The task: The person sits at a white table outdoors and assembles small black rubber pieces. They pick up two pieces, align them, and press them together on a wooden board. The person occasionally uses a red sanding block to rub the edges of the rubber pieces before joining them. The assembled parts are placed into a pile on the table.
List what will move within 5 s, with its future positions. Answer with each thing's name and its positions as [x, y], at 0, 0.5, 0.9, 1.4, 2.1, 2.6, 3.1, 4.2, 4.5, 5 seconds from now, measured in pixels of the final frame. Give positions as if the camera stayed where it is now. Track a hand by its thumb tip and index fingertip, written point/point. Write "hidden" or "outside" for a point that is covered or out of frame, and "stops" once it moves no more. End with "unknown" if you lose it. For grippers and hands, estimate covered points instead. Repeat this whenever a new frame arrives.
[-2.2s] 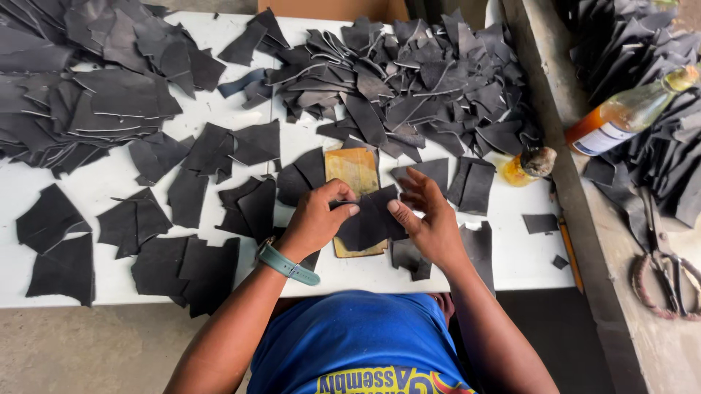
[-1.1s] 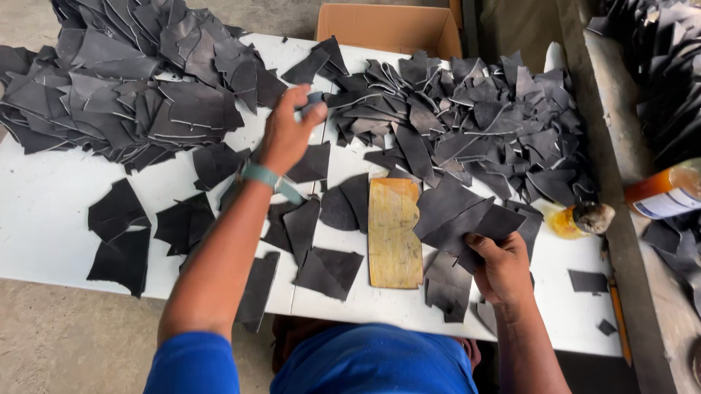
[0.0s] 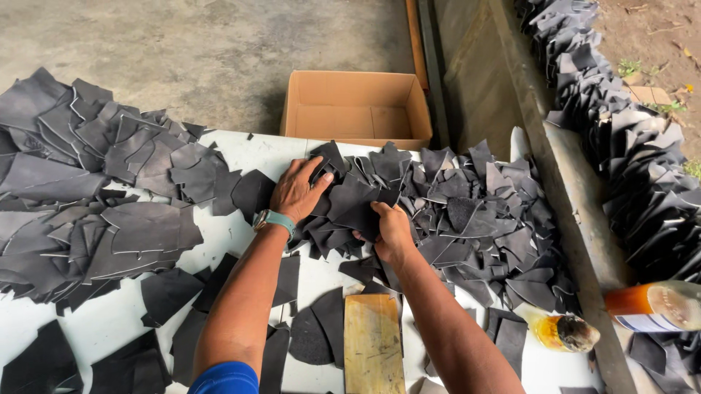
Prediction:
wide joined black rubber piece: [359, 204] [400, 200] [292, 166] [308, 186] [342, 195] [329, 205] [329, 216] [118, 248] stops
five-sided black rubber piece: [283, 280] [283, 280] [283, 280] [283, 280] [283, 280] [283, 280] [283, 280] [283, 280] [283, 280] [260, 272]
small angular black rubber piece: [308, 172] [271, 206] [227, 180] [208, 197] [201, 172] [203, 193] stops
pointed black rubber piece: [330, 160] [335, 175] stops
left hand: [330, 175]/[319, 157] [275, 172]/[257, 161] [226, 179]/[211, 159] [306, 244]/[294, 230] [218, 186]/[222, 181] [202, 229]/[202, 222] [202, 224]/[198, 210] [144, 246]/[114, 232] [192, 306]/[185, 299] [265, 275]/[248, 244]
right hand: [374, 200]/[370, 202] [417, 200]/[408, 201] [315, 167]/[302, 166] [325, 179]/[312, 179] [368, 194]/[355, 192] [356, 206]/[360, 213] [353, 213]/[353, 213] [399, 284]/[389, 274] [448, 359]/[456, 333] [432, 381]/[430, 352]

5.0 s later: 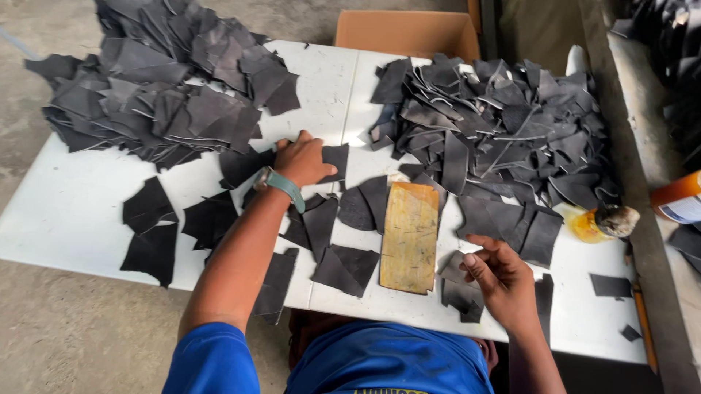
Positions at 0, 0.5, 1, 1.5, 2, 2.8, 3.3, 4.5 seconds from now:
rectangular board with yellow and red faces: [410, 238] [410, 238] [410, 238] [415, 240] [423, 243] [416, 237] [416, 224] [460, 226]
five-sided black rubber piece: [330, 163] [340, 159] [431, 222] [466, 234] [430, 230] [417, 220] [413, 202] [450, 220]
left hand: [332, 171]/[321, 146] [339, 158]/[332, 140] [433, 218]/[430, 202] [420, 197]/[408, 174] [392, 182]/[411, 196] [404, 214]/[404, 188] [394, 200]/[389, 173] [432, 200]/[422, 197]
right hand: [467, 260]/[468, 241] [472, 258]/[474, 243] [445, 231]/[442, 217] [472, 240]/[470, 230] [433, 241]/[434, 225] [461, 227]/[432, 229] [555, 272]/[590, 210] [498, 224]/[478, 227]

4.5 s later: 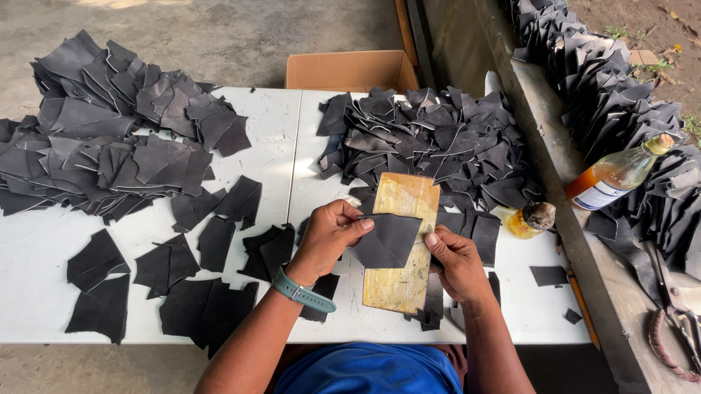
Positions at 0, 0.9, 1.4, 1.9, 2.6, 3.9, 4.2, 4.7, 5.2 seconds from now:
rectangular board with yellow and red faces: [401, 243] [404, 247] [386, 232] [361, 215] [366, 216] stops
five-sided black rubber piece: [386, 240] [386, 247] [372, 236] [349, 220] [352, 222] stops
triangular black rubber piece: hidden hidden [427, 234] [433, 224] [395, 232] [412, 230] [392, 235] stops
left hand: [370, 223]/[362, 221] [352, 212]/[357, 195] [373, 254]/[378, 228] [353, 236]/[353, 210] [358, 237]/[357, 211] [357, 238]/[342, 187] stops
right hand: [432, 236]/[416, 242] [419, 245]/[411, 233] [422, 240]/[419, 214] [447, 231]/[444, 224] [411, 236]/[413, 236] [426, 236]/[427, 236] [409, 242]/[411, 241] stops

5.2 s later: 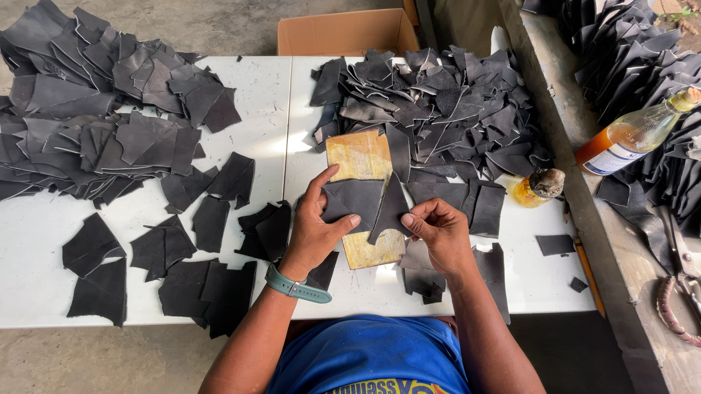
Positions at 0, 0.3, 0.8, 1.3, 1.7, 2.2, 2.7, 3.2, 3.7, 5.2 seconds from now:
rectangular board with yellow and red faces: [366, 199] [367, 200] [364, 193] [359, 181] [360, 179] [344, 194] [362, 192] stops
five-sided black rubber piece: [353, 205] [353, 205] [351, 200] [350, 192] [350, 189] [359, 211] [376, 198] [389, 198] [386, 199] [373, 247]
triangular black rubber piece: [391, 210] [391, 210] [390, 204] [392, 196] [390, 194] [391, 212] [418, 206] [434, 205] [431, 206] [410, 245]
left hand: [357, 219]/[338, 165] [358, 219]/[341, 167] [354, 210]/[341, 167] [354, 203]/[325, 157] [350, 198]/[324, 152] [346, 206]/[334, 201] [375, 214]/[371, 184] [394, 219]/[372, 178] [393, 219]/[366, 179] [389, 233]/[396, 213]
right hand: [407, 217]/[412, 217] [407, 216]/[411, 216] [398, 232]/[427, 214] outside [385, 254]/[394, 239] [397, 218]/[401, 214] [416, 215]/[419, 201] [413, 232]/[421, 198] [409, 228]/[420, 202] [408, 238]/[411, 230]

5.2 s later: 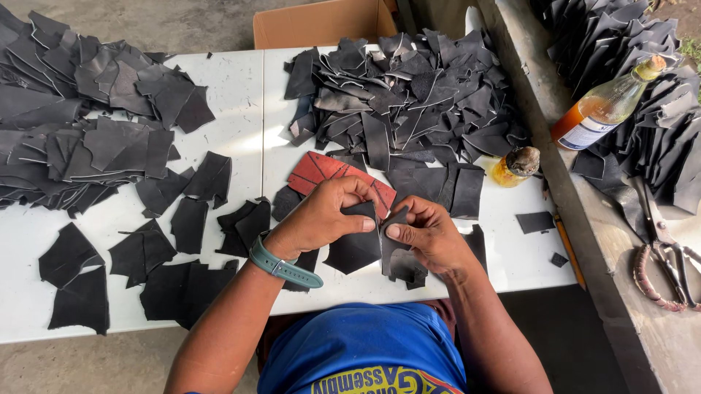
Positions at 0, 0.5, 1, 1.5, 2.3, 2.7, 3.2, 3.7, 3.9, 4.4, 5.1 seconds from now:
five-sided black rubber piece: [355, 241] [355, 241] [359, 241] [357, 242] [367, 249] [365, 248] [368, 216] [370, 208] [387, 234] [337, 187] [338, 188]
triangular black rubber piece: [393, 236] [393, 232] [397, 238] [394, 237] [399, 242] [397, 238] [411, 213] [410, 212] [426, 233] [364, 187] [363, 184]
left hand: [371, 226]/[377, 205] [373, 224]/[376, 192] [374, 223]/[377, 213] [371, 214]/[374, 210] [380, 211]/[379, 211] [374, 227]/[374, 214] [378, 233]/[381, 210] [386, 229]/[381, 223] [391, 252]/[383, 225] [342, 196]/[335, 170] [340, 196]/[343, 187]
right hand: [391, 229]/[394, 221] [384, 233]/[387, 215] [391, 222]/[394, 216] [389, 226]/[392, 218] [392, 220]/[394, 216] [387, 232]/[389, 228] [405, 216]/[406, 203] [400, 234]/[402, 230] [413, 244]/[417, 239] [363, 224]/[365, 194] [348, 192]/[351, 166]

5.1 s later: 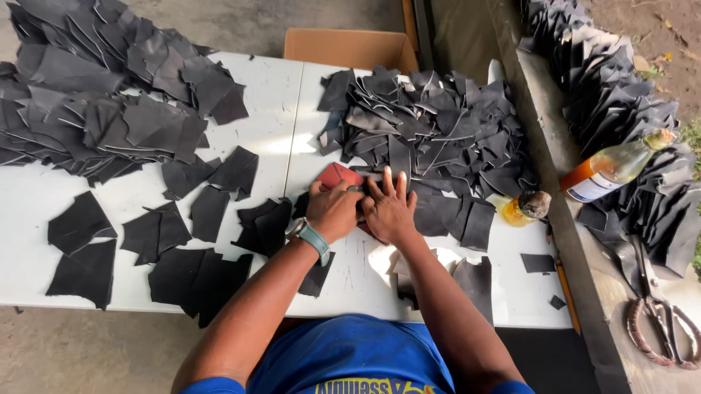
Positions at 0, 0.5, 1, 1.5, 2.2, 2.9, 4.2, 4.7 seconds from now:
five-sided black rubber piece: [357, 197] [359, 193] [360, 185] [357, 188] [357, 189] [361, 191] [411, 242] [379, 206]
triangular black rubber piece: [382, 197] [381, 192] [384, 187] [383, 189] [381, 188] [386, 190] [437, 235] [411, 220]
left hand: [359, 205]/[362, 197] [357, 209]/[360, 193] [363, 206]/[361, 186] [363, 205]/[360, 183] [363, 205]/[357, 181] [360, 199]/[358, 176] [423, 222]/[421, 214] [372, 216]/[364, 191]
right hand: [367, 202]/[371, 178] [367, 217]/[372, 191] [370, 225]/[375, 198] [376, 224]/[376, 198] [374, 221]/[376, 191] [381, 226]/[383, 215] [433, 224]/[435, 221] [421, 200]/[422, 194]

